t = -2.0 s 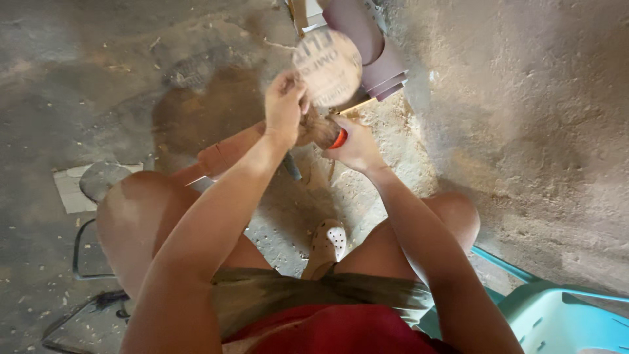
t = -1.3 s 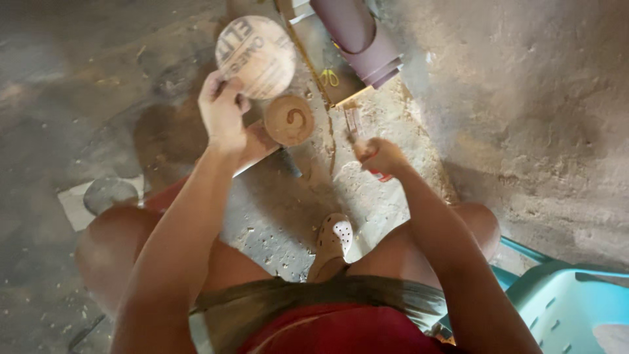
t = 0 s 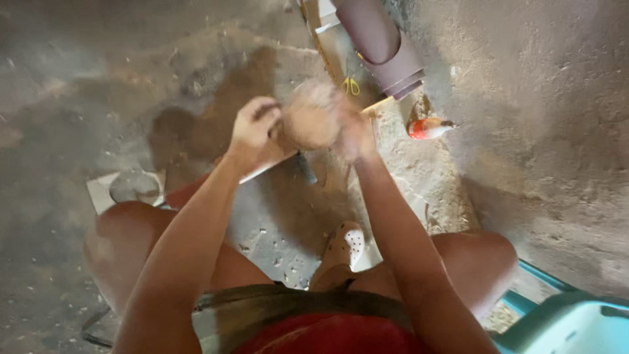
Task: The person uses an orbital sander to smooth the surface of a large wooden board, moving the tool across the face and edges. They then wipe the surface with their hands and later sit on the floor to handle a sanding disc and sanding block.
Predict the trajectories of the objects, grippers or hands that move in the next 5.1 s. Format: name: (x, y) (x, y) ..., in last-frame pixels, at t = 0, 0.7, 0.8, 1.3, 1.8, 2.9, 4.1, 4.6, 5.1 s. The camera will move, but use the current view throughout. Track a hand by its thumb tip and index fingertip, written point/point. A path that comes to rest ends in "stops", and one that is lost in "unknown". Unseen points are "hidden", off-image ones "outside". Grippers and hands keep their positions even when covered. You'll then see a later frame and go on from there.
round sanding disc with printed back: (313, 115) (310, 131) (317, 134) (325, 120) (310, 121) (324, 122) (311, 129) stops
left hand: (280, 108)/(280, 102) (280, 167)/(252, 132) (279, 166)/(253, 133) (280, 169)/(254, 136) stops
right hand: (342, 97)/(331, 89) (285, 145)/(292, 118) (294, 141)/(300, 114) (284, 144)/(308, 109) (277, 154)/(301, 114) (282, 155)/(310, 114) (310, 164)/(325, 135) (296, 181)/(310, 152) (280, 179)/(308, 137)

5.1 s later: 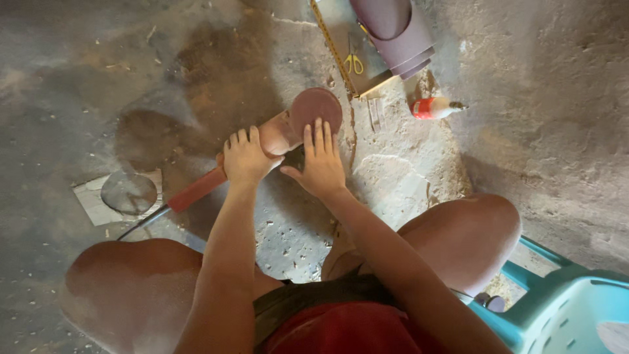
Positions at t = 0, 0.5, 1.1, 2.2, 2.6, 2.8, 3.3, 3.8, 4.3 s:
round sanding disc with printed back: (316, 113) (316, 114) (316, 112) (326, 110) (315, 112) (317, 114) (335, 125) (347, 98) (318, 112)
right hand: (283, 169)/(311, 123) (280, 169)/(312, 121) (275, 156)/(302, 107) (285, 142)/(315, 92) (278, 152)/(298, 100) (276, 153)/(294, 106) (360, 115)/(344, 108) (345, 111)/(342, 98) (277, 112)/(319, 82)

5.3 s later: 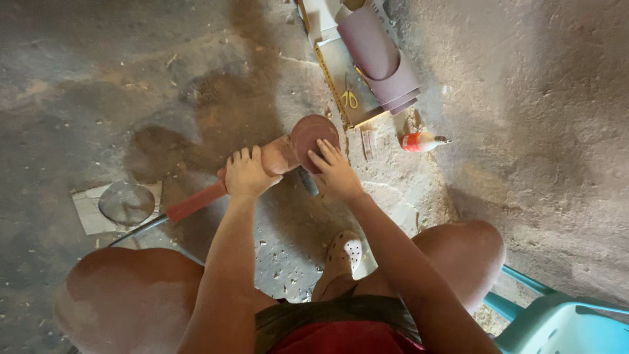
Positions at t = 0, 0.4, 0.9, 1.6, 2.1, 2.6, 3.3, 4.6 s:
red angle grinder sander: (265, 159) (265, 162) (265, 160) (265, 160) (254, 165) (254, 245) outside outside
round sanding disc with printed back: (316, 144) (314, 143) (322, 159) (316, 140) (311, 137) (313, 168) outside outside
left hand: (283, 178)/(256, 143) (283, 176)/(258, 144) (282, 178)/(257, 143) (282, 177)/(257, 144) (272, 184)/(248, 156) (273, 245)/(258, 237) outside outside
right hand: (309, 171)/(308, 143) (283, 166)/(310, 128) (340, 148)/(329, 148) (326, 169)/(331, 165) (284, 172)/(293, 171) (309, 236)/(319, 231) outside outside

